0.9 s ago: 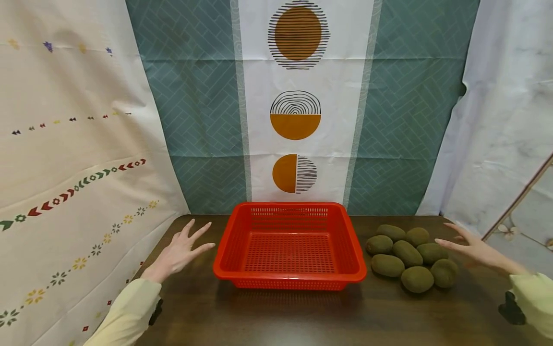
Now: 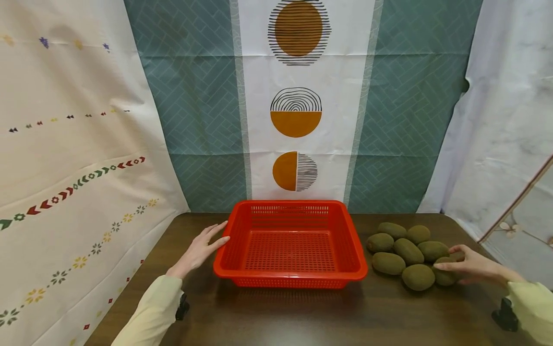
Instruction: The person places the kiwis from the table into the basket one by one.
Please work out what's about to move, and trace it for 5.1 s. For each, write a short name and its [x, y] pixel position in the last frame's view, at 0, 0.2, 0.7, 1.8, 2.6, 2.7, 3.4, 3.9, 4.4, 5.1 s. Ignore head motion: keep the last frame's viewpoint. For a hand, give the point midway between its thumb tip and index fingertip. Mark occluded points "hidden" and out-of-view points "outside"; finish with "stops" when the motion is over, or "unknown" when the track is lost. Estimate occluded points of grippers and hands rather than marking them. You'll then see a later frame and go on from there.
brown kiwi: [446, 271] [446, 271] [446, 271] hidden [400, 226] [393, 222] [342, 217] [307, 226] [281, 239] [257, 259]

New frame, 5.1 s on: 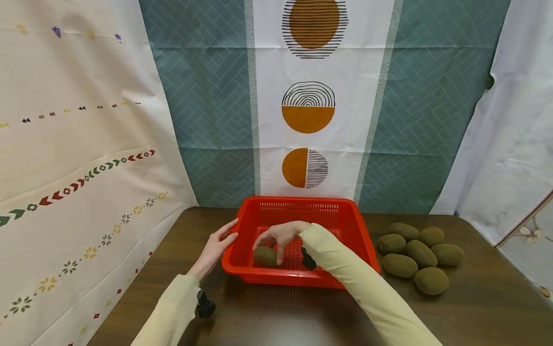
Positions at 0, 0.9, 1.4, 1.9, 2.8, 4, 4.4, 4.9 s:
right hand: [262, 257] [256, 265] [258, 254] [271, 233] [321, 217] [432, 226] [452, 241] [455, 250]

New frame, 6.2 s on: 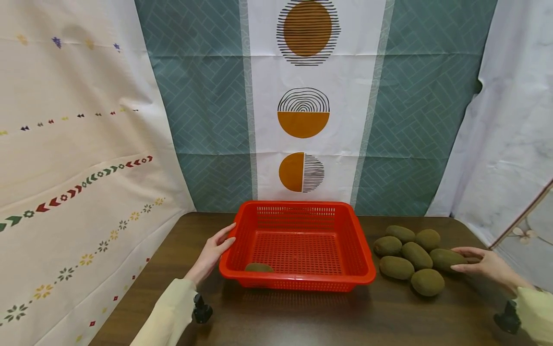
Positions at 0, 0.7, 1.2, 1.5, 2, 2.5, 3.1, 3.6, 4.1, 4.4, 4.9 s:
brown kiwi: [448, 260] [441, 249] [422, 236] [402, 224] [367, 213] [331, 209] [287, 219] [271, 233] [263, 245] [261, 250] [262, 254]
right hand: [452, 258] [447, 247] [427, 232] [407, 223] [370, 212] [333, 207] [288, 219] [270, 231] [262, 244] [260, 247] [261, 252]

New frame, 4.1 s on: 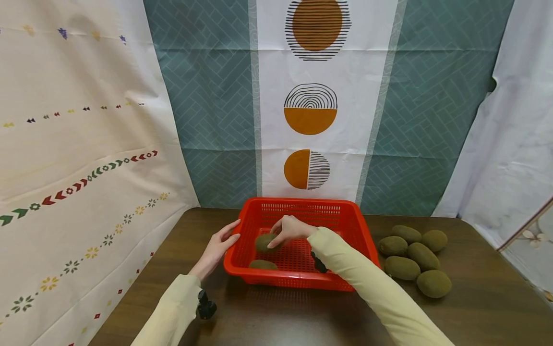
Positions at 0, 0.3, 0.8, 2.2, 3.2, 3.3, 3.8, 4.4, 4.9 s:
right hand: [267, 242] [264, 245] [266, 249] [300, 211] [394, 203] [402, 206] [430, 223] [444, 235] [436, 236]

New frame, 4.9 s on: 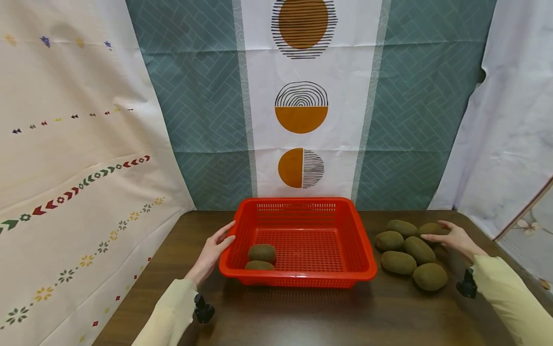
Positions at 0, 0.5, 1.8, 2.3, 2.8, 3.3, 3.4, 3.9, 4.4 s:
brown kiwi: [431, 235] [432, 234] [390, 212] [350, 216] [316, 232] [298, 247] [296, 251] [291, 262] [289, 267]
right hand: [431, 230] [431, 231] [392, 209] [351, 210] [313, 229] [294, 246] [292, 249] [289, 263] [288, 269]

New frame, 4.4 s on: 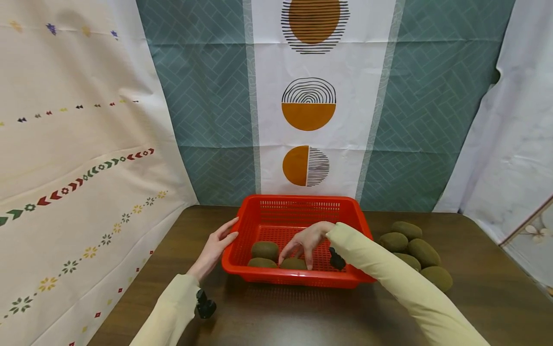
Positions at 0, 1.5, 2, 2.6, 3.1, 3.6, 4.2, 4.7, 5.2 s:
brown kiwi: [424, 253] [424, 253] [424, 253] [424, 253] [424, 253] [424, 253] [427, 253] [428, 249] [422, 233]
right hand: [291, 268] [307, 223] [343, 195] [394, 208] [421, 227] [428, 240] [423, 248] [428, 241] [421, 227]

